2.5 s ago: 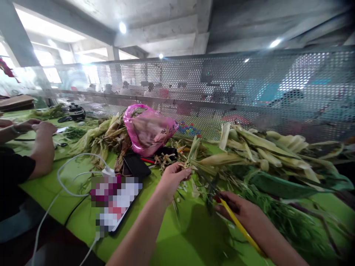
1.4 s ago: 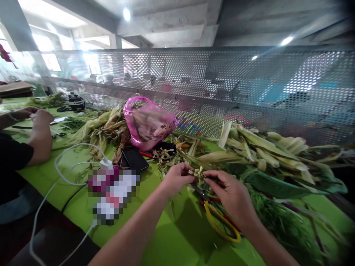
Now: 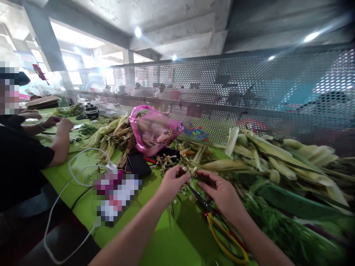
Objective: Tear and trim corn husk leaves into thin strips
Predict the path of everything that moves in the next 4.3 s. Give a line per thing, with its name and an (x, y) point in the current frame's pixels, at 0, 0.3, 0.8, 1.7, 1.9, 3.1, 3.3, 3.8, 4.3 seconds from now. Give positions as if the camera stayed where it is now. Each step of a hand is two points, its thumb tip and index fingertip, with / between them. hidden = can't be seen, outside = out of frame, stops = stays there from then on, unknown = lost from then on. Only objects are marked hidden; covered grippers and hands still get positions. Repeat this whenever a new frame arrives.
small woven corn husk piece: (192, 173) (191, 172) (188, 170) (185, 169) (181, 165) (185, 168) (188, 170) (198, 182) (196, 181)
left hand: (193, 173)/(189, 174) (190, 171)/(186, 174) (187, 168)/(184, 170) (191, 178)/(189, 174) (186, 171)/(183, 169) (194, 175)/(189, 171) (195, 177)/(192, 172) (199, 184)/(191, 185) (196, 182)/(190, 184)
right hand: (200, 181)/(196, 173) (201, 182)/(199, 179) (198, 188)/(197, 188) (196, 184)/(195, 183) (193, 186)/(195, 188) (194, 184)/(196, 184) (191, 189)/(194, 186) (199, 182)/(201, 179) (198, 182)/(198, 183)

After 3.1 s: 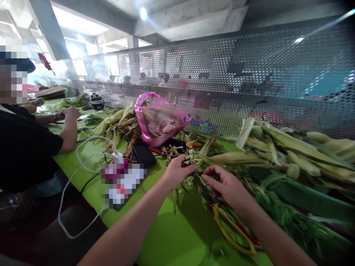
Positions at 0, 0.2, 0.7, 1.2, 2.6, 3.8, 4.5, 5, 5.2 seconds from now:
small woven corn husk piece: (193, 159) (195, 161) (206, 173) (203, 172) (203, 181) (202, 171) (204, 171) (205, 170) (206, 169)
left hand: (202, 166)/(197, 162) (204, 169)/(200, 164) (207, 176)/(199, 176) (204, 174)/(197, 175) (201, 181)/(197, 179) (200, 181)/(202, 180) (204, 177)/(201, 178) (209, 174)/(204, 174) (209, 172)/(203, 174)
right hand: (201, 175)/(203, 176) (198, 180)/(202, 177) (208, 173)/(209, 171) (206, 174)/(206, 175) (202, 182)/(206, 185) (203, 179)/(202, 173) (206, 173)/(205, 175) (208, 171)/(210, 174) (209, 170)/(211, 175)

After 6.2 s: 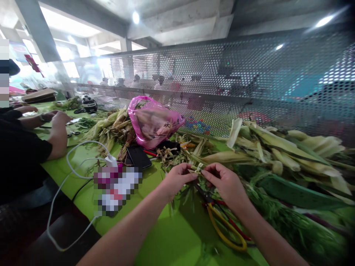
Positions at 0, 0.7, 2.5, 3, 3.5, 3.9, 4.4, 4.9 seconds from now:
small woven corn husk piece: (199, 170) (199, 169) (176, 150) hidden hidden hidden hidden hidden
left hand: (202, 175)/(197, 172) (201, 173)/(196, 170) (175, 149)/(175, 148) (167, 174)/(169, 161) (162, 196)/(166, 188) (163, 198)/(167, 191) (193, 169)/(197, 165) (194, 160)/(198, 160)
right hand: (202, 170)/(205, 172) (203, 168)/(205, 171) (208, 168)/(207, 170) (217, 165)/(213, 163) (242, 203)/(242, 193) (245, 214)/(242, 206) (243, 232)/(237, 221) unknown

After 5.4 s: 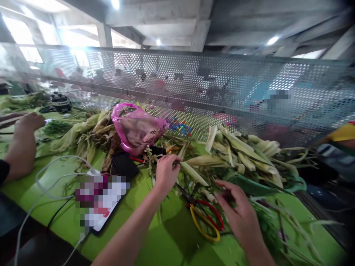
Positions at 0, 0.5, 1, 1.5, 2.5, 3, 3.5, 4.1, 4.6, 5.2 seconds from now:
pale green corn husk leaf: (193, 174) (188, 165) (169, 158) (164, 156) (207, 177) (210, 177) (209, 176) (212, 179) (208, 176) (205, 179)
left hand: (177, 166)/(182, 163) (177, 167)/(171, 156) (174, 167)/(175, 167) (170, 164)/(170, 166) (194, 186)/(194, 189) (195, 188)/(195, 190) (195, 189)/(195, 189) (194, 192)/(192, 191) (195, 187)/(193, 188) (194, 188)/(194, 188)
right hand: (216, 194)/(216, 184) (198, 185)/(198, 186) (196, 188)/(194, 186) (189, 194)/(189, 196) (203, 186)/(201, 187) (199, 188)/(199, 185) (199, 188)/(200, 187) stops

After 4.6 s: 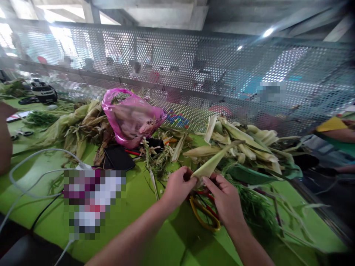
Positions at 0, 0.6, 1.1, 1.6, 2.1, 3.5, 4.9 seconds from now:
pale green corn husk leaf: (209, 166) (205, 169) (203, 169) (203, 169) (203, 169) (182, 162) (202, 172)
bunch of thin corn husk strips: hidden hidden hidden hidden hidden (258, 210) (189, 191)
left hand: (195, 178)/(193, 179) (194, 179)/(194, 179) (195, 178)/(195, 179) (195, 177)/(194, 178) (195, 177)/(194, 178) (186, 173)/(182, 170) (196, 178)/(193, 181)
right hand: (203, 178)/(202, 177) (201, 179)/(202, 179) (201, 179)/(202, 179) (200, 179)/(201, 179) (201, 179)/(201, 179) (226, 191)/(224, 187) (199, 179)/(198, 178)

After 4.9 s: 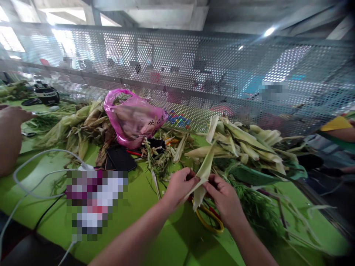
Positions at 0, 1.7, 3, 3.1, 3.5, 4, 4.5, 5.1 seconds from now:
pale green corn husk leaf: (204, 173) (186, 164) hidden hidden hidden (187, 181) (193, 168) (195, 164)
bunch of thin corn husk strips: (191, 192) hidden (208, 173) (208, 174) (180, 156) (156, 145) (179, 153) (183, 155)
left hand: (198, 179)/(195, 182) (187, 167)/(184, 170) (204, 189)/(199, 188) (204, 192)/(201, 191) (190, 167)/(185, 165) (167, 150)/(166, 152) (190, 169)/(186, 169) (193, 173)/(191, 172)

